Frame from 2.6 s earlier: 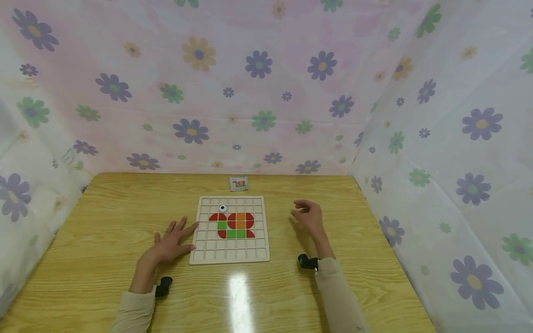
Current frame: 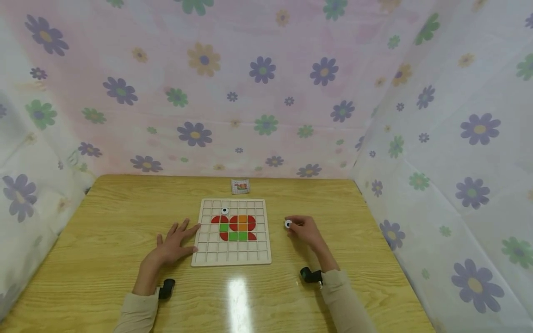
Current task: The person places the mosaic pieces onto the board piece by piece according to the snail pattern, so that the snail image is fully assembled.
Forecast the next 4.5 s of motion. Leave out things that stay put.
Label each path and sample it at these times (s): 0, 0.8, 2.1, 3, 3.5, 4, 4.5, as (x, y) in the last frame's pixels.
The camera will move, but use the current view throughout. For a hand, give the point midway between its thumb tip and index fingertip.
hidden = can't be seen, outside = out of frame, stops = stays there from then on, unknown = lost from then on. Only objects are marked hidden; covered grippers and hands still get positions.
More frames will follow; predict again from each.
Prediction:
white eye mosaic piece with black dot: (288, 224) (264, 217) (227, 208) (220, 211) stops
right hand: (293, 223) (268, 217) (231, 206) (225, 209) stops

